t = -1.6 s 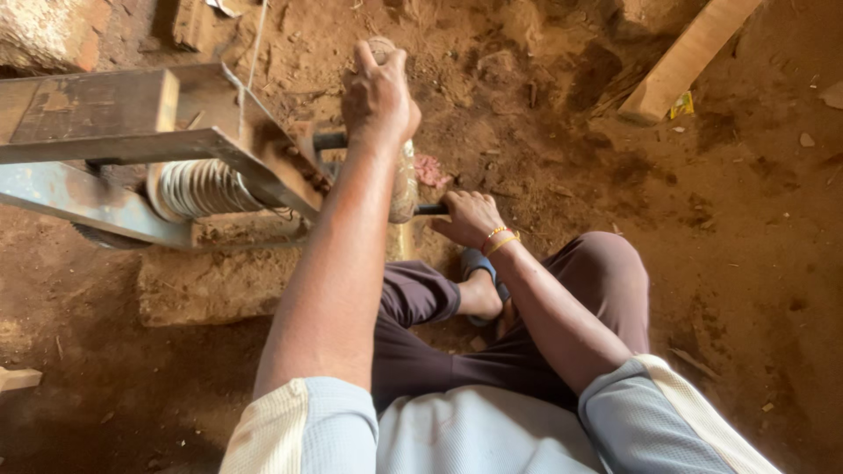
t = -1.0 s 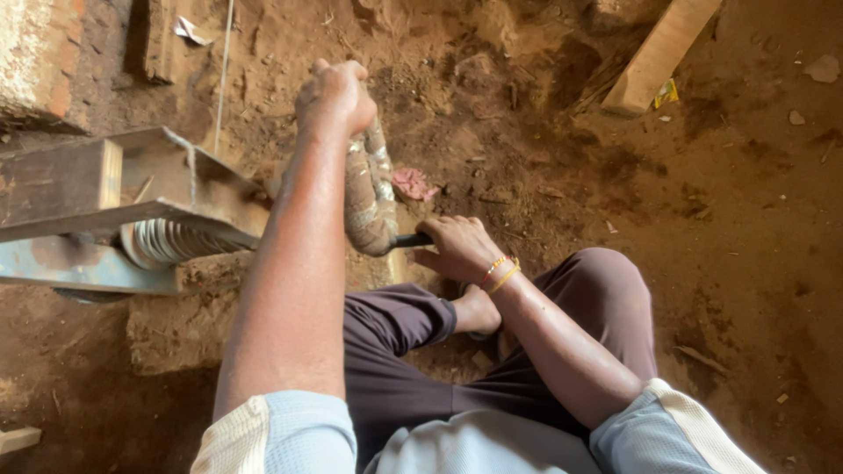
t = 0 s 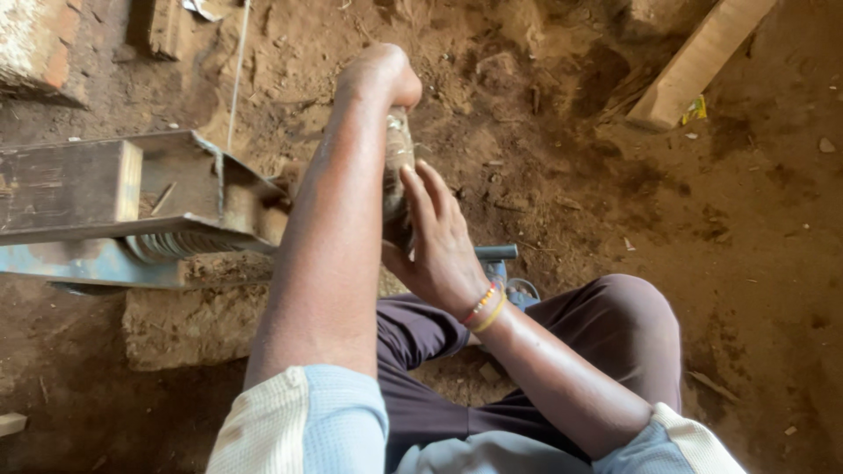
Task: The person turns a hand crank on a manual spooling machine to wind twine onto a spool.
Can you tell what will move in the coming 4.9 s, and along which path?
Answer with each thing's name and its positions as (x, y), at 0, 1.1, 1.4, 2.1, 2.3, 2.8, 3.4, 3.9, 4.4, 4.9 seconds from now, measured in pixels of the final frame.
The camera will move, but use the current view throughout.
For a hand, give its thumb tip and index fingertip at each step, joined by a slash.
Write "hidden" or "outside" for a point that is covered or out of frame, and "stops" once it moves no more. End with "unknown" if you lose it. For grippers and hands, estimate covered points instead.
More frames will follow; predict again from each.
cloth-wrapped crank wheel with handle: (396, 165) (381, 177) (378, 186) (379, 183) (382, 180) (378, 184) (372, 188) (367, 188) (367, 184) (373, 184)
left hand: (401, 100)/(406, 86) (354, 69)/(363, 75) (357, 261)/(359, 219) (385, 270)/(389, 242) (384, 269)/(385, 239) (395, 285)/(403, 244) (396, 270)/(399, 243) (374, 258)/(390, 250) (384, 282)/(380, 235) (405, 276)/(385, 248)
right hand: (383, 247)/(412, 169) (352, 195)/(371, 105) (356, 175)/(371, 81) (346, 110)/(372, 67) (350, 107)/(374, 74) (346, 107)/(365, 105) (381, 175)/(431, 161) (376, 102)/(432, 116) (377, 77)/(427, 93) (385, 64)/(428, 84)

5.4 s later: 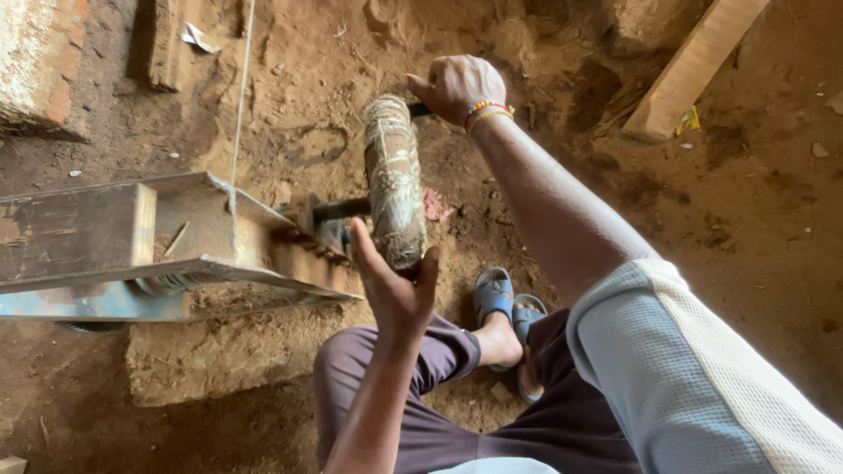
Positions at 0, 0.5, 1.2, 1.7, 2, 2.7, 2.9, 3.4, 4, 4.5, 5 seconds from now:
left hand: (434, 249)/(350, 222) (423, 212)/(362, 170) (414, 153)/(363, 107) (413, 130)/(382, 100) (411, 122)/(385, 109) (415, 183)/(407, 128) (407, 182)/(402, 123) (424, 152)/(409, 125) (406, 182)/(399, 140) (397, 186)/(405, 140) (396, 157)/(410, 135)
right hand: (404, 76)/(442, 98) (407, 81)/(438, 103) (421, 150)/(440, 135) (429, 172)/(445, 158) (429, 176)/(447, 166) (429, 191)/(448, 174) (430, 199)/(448, 183) (428, 223)/(450, 207) (432, 231)/(450, 215) (440, 250)/(451, 232) (450, 263)/(465, 246)

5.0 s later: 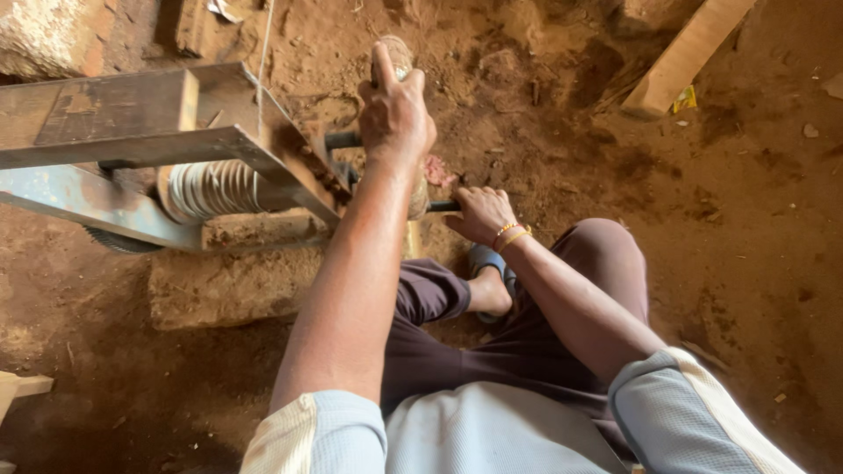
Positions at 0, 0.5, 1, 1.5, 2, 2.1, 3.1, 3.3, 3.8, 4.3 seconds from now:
left hand: (400, 109)/(413, 89) (399, 106)/(410, 74) (409, 90)/(414, 67) (408, 84)/(421, 73) (408, 84)/(424, 75) (408, 84)/(422, 76) (407, 124)/(384, 48) (408, 112)/(394, 44) (414, 92)/(399, 54) (417, 74)/(405, 57)
right hand: (445, 221)/(460, 206) (445, 227)/(455, 210) (450, 216)/(451, 196) (465, 193)/(466, 172) (473, 163)/(475, 151) (476, 157)/(477, 148) (496, 131)/(489, 128) (497, 112)/(493, 109) (437, 108)/(445, 105) (421, 78)/(442, 88)

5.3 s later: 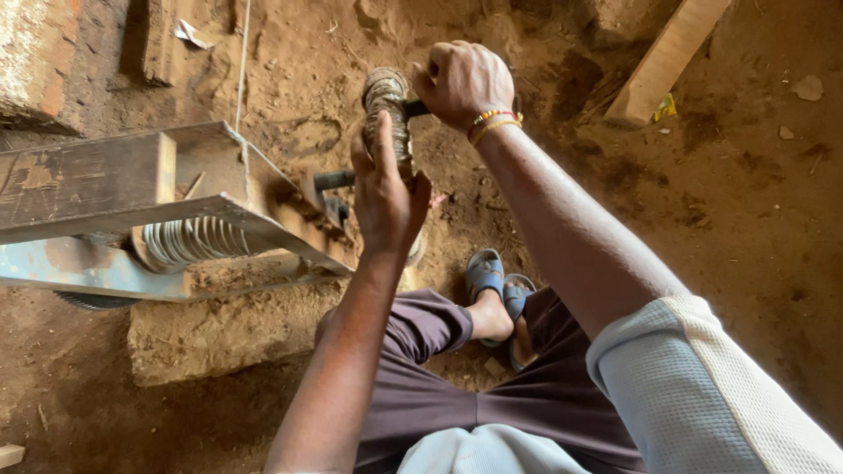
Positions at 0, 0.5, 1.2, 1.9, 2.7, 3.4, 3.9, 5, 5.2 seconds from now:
cloth-wrapped crank wheel with handle: (393, 165) (387, 160) (387, 158) (390, 161) (397, 168) (393, 181) (384, 186) (390, 179) (390, 177)
left hand: (408, 170)/(374, 114) (406, 192)/(372, 148) (414, 210)/(372, 166) (421, 191)/(379, 141) (411, 151)/(374, 82) (406, 122)/(378, 73) (406, 105)/(388, 95) (394, 158)/(382, 91) (392, 153)/(377, 92)
right hand: (416, 65)/(442, 80) (410, 61)/(435, 73) (406, 45)/(429, 57) (408, 51)/(429, 65) (420, 86)/(437, 100) (414, 136)/(434, 126) (416, 161)/(435, 152) (418, 205)/(436, 196) (420, 211)/(438, 203)

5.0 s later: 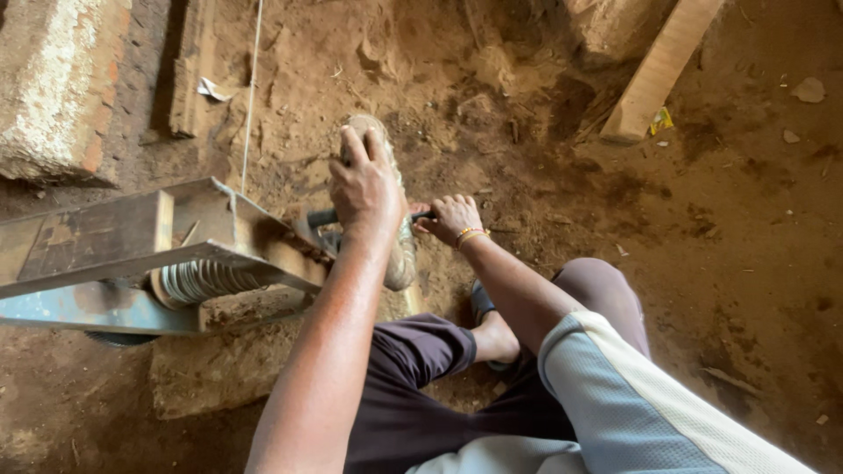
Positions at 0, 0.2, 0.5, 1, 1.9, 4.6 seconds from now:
cloth-wrapped crank wheel with handle: (385, 203) (384, 200) (378, 196) (371, 194) (382, 192) (411, 191)
left hand: (381, 184)/(363, 126) (378, 179)/(358, 127) (382, 183)/(351, 129) (379, 196)/(353, 153) (368, 127)/(364, 109) (230, 210)/(213, 206)
right hand: (418, 225)/(435, 215) (419, 230)/(437, 222) (421, 240)/(437, 232) (421, 256)/(438, 248) (428, 263)/(432, 243) (447, 134)/(462, 126)

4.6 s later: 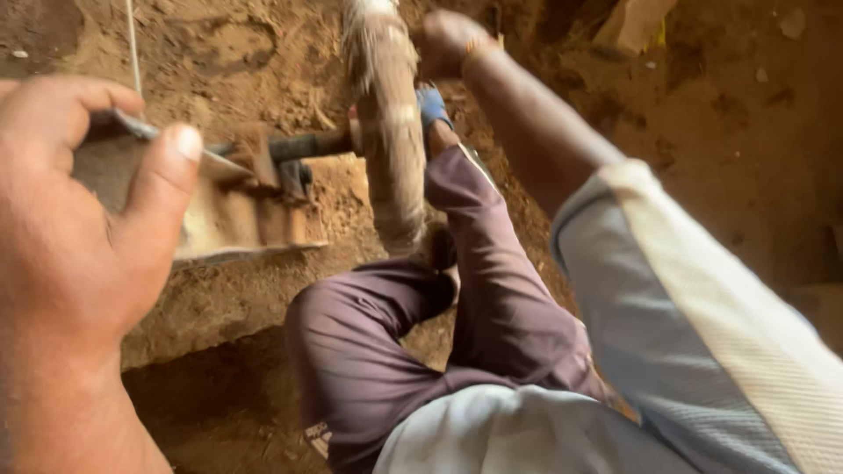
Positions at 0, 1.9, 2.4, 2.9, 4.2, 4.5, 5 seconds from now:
cloth-wrapped crank wheel with handle: (390, 125) hidden (390, 109) (388, 93) (390, 123) (401, 135) (392, 112)
left hand: (170, 152)/(128, 138) (145, 149)/(124, 148) (188, 90)/(142, 104) (166, 38)/(115, 15) (209, 74)/(163, 77) (215, 106)/(156, 101) (191, 75)/(152, 76)

